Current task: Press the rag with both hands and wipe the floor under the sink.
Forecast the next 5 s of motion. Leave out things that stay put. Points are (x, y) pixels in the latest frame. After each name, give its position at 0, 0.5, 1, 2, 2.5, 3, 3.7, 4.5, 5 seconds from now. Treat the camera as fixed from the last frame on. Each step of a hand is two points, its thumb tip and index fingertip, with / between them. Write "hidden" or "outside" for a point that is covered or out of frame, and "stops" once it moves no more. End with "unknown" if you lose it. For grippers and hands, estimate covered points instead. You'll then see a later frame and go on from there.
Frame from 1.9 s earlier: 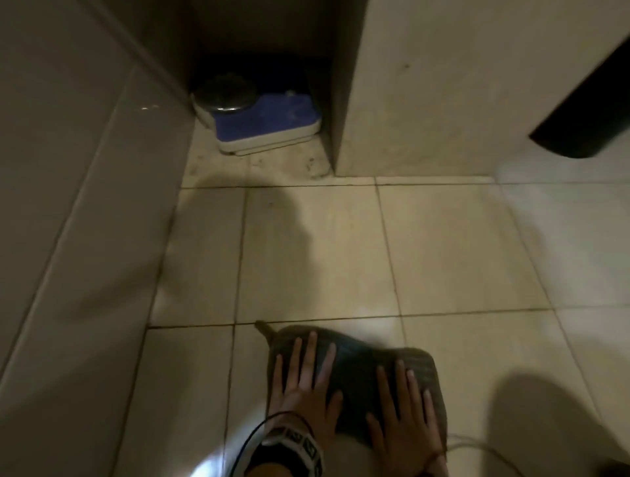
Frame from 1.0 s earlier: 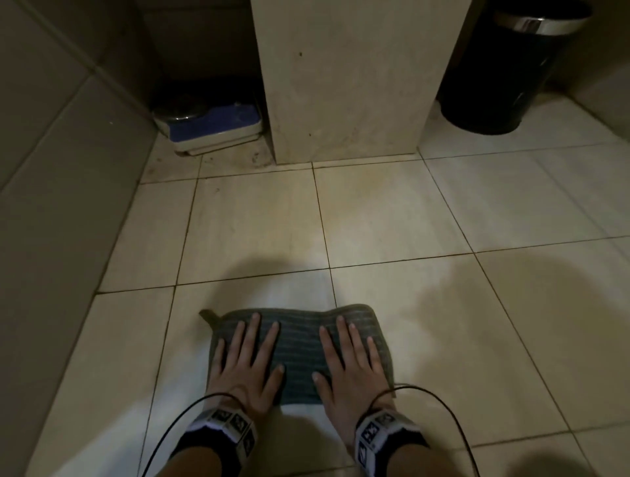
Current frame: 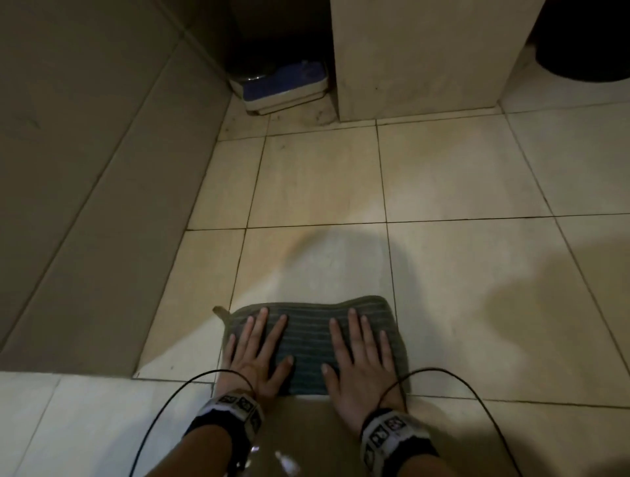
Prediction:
green striped rag: (311, 348) (386, 351) (345, 300) (310, 230) (252, 256) (363, 275) (446, 370) (479, 327) (480, 327)
left hand: (291, 360)/(284, 314) (364, 361)/(353, 313) (327, 305)/(319, 267) (298, 235)/(287, 207) (241, 261)/(227, 235) (346, 285)/(334, 248) (441, 391)/(420, 339) (479, 346)/(451, 298) (480, 352)/(447, 301)
right hand: (326, 368)/(339, 331) (403, 363)/(415, 328) (361, 310)/(376, 273) (319, 239)/(330, 210) (266, 263)/(269, 234) (375, 282)/(386, 247) (456, 396)/(462, 348) (489, 337)/(493, 302) (492, 333)/(492, 309)

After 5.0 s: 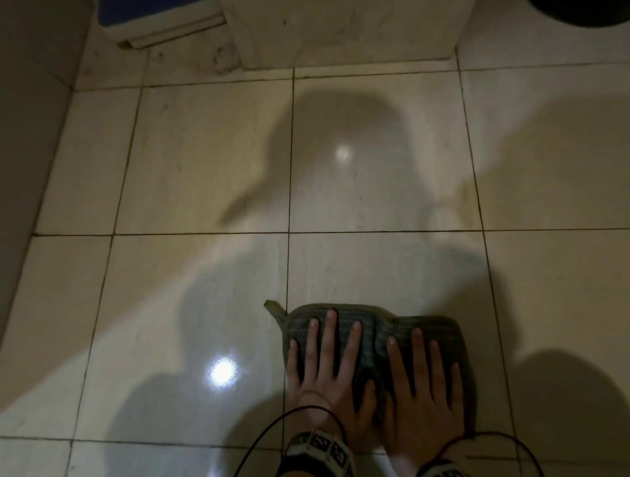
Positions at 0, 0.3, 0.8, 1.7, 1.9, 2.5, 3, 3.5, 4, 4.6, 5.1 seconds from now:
green striped rag: (378, 367) (375, 367) (396, 341) (436, 393) (434, 435) (518, 301) (560, 256) (478, 379) (481, 446) (487, 391) (489, 443)
left hand: (373, 395)/(351, 329) (370, 389)/(352, 327) (372, 356)/(359, 305) (422, 413)/(397, 351) (420, 465)/(391, 402) (501, 307)/(485, 260) (545, 267)/(533, 222) (455, 393)/(426, 339) outside/(442, 414) (468, 404)/(453, 351) (472, 466)/(441, 404)
right hand: (385, 381)/(396, 343) (383, 392)/(393, 342) (418, 351)/(423, 302) (461, 404)/(464, 354) (462, 453)/(460, 404) (531, 305)/(557, 266) (571, 259)/(600, 224) (513, 396)/(533, 340) (507, 460)/(509, 414) (503, 393)/(515, 342) (511, 457)/(524, 402)

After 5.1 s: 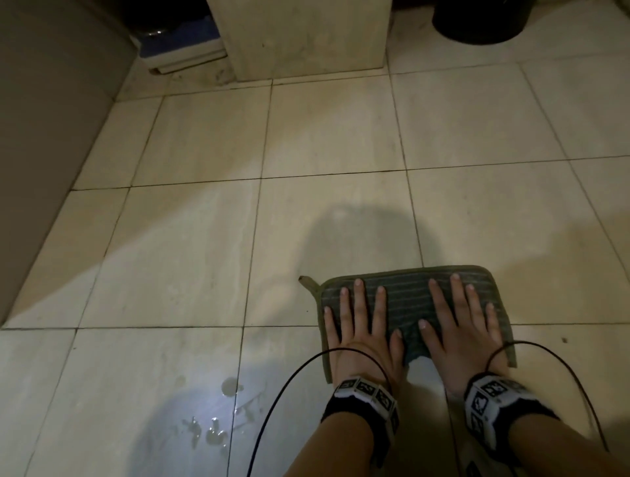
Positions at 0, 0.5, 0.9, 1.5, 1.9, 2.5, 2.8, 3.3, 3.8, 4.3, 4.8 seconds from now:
green striped rag: (413, 318) (507, 270) (521, 224) (516, 200) (523, 214) (552, 290) (552, 318) (510, 246) (490, 181) (526, 230) outside
left hand: (399, 336)/(378, 300) (494, 273)/(479, 232) (508, 228)/(490, 193) (511, 207)/(491, 173) (515, 211)/(500, 175) (542, 298)/(516, 254) (545, 337)/(511, 296) (494, 252)/(476, 214) (477, 185)/(466, 150) (530, 235)/(497, 197) outside/(601, 307)
right hand: (427, 320)/(438, 282) (523, 276)/(539, 243) (537, 230)/(542, 207) (526, 204)/(542, 175) (541, 222)/(555, 196) (575, 295)/(578, 259) (583, 322)/(575, 296) (526, 248)/(535, 214) (504, 181)/(512, 151) (543, 228)/(540, 208) outside

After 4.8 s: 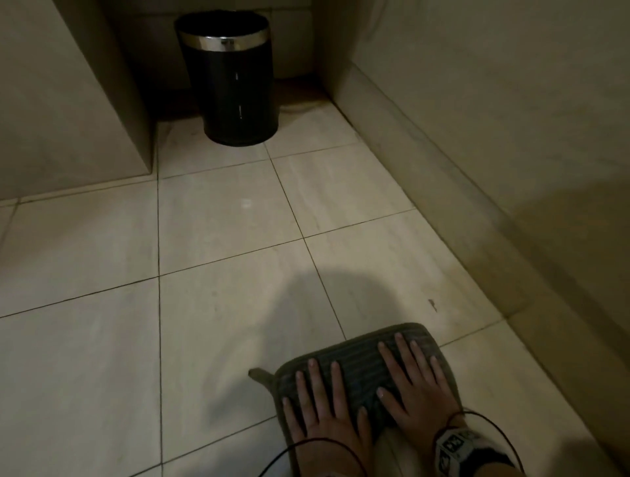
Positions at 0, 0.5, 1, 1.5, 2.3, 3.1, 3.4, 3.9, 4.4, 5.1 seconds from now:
green striped rag: (364, 388) (414, 308) (384, 243) (376, 234) (388, 380) (425, 378) (416, 346) (380, 253) (376, 235) (383, 394)
left hand: (368, 418)/(337, 371) (417, 325)/(390, 300) (380, 248)/(361, 223) (373, 238)/(355, 215) (390, 407)/(361, 361) (436, 414)/(398, 366) (409, 369)/(377, 330) (373, 263)/(348, 238) (370, 242)/(347, 219) (382, 423)/(353, 379)
right hand: (376, 382)/(383, 351) (434, 302)/(430, 270) (391, 242)/(397, 217) (384, 233)/(390, 209) (401, 372)/(409, 354) (443, 356)/(465, 331) (432, 343)/(459, 309) (392, 250)/(405, 225) (389, 237)/(403, 216) (411, 401)/(434, 388)

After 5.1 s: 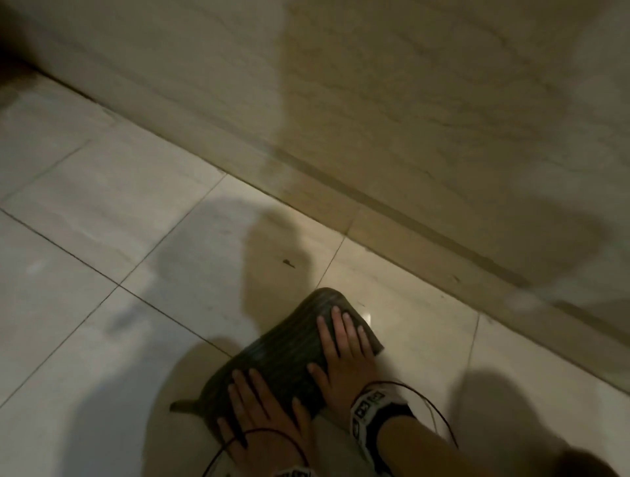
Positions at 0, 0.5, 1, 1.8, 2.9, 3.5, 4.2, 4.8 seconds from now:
green striped rag: (289, 371) (286, 364) (298, 367) (457, 401) (337, 307) (319, 377) (334, 352) (326, 321)
left hand: (299, 398)/(260, 378) (299, 398)/(254, 372) (300, 392)/(253, 380) (484, 430)/(425, 411) (352, 333)/(303, 319) (332, 403)/(279, 396) (351, 380)/(298, 377) (335, 347)/(287, 334)
right hand: (311, 361)/(325, 329) (304, 355)/(298, 307) (321, 356)/(307, 311) (469, 376)/(454, 325) (348, 291)/(346, 257) (332, 355)/(325, 312) (341, 332)/(329, 298) (332, 304)/(328, 271)

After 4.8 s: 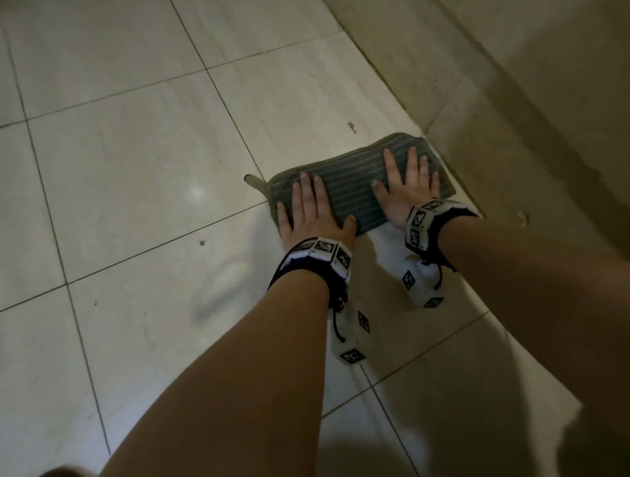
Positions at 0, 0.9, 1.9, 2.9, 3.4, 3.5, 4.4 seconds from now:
green striped rag: (356, 192) (272, 249) (394, 275) (437, 305) (314, 385) (299, 397) (307, 395)
left hand: (351, 214)/(315, 175) (261, 267)/(214, 236) (382, 300)/(343, 265) (430, 343)/(387, 300) (289, 427)/(256, 380) (278, 445)/(244, 394) (287, 446)/(248, 391)
right hand: (372, 180)/(387, 152) (290, 238)/(299, 199) (409, 260)/(420, 222) (455, 294)/(465, 256) (335, 379)/(348, 328) (324, 389)/(338, 337) (323, 392)/(339, 336)

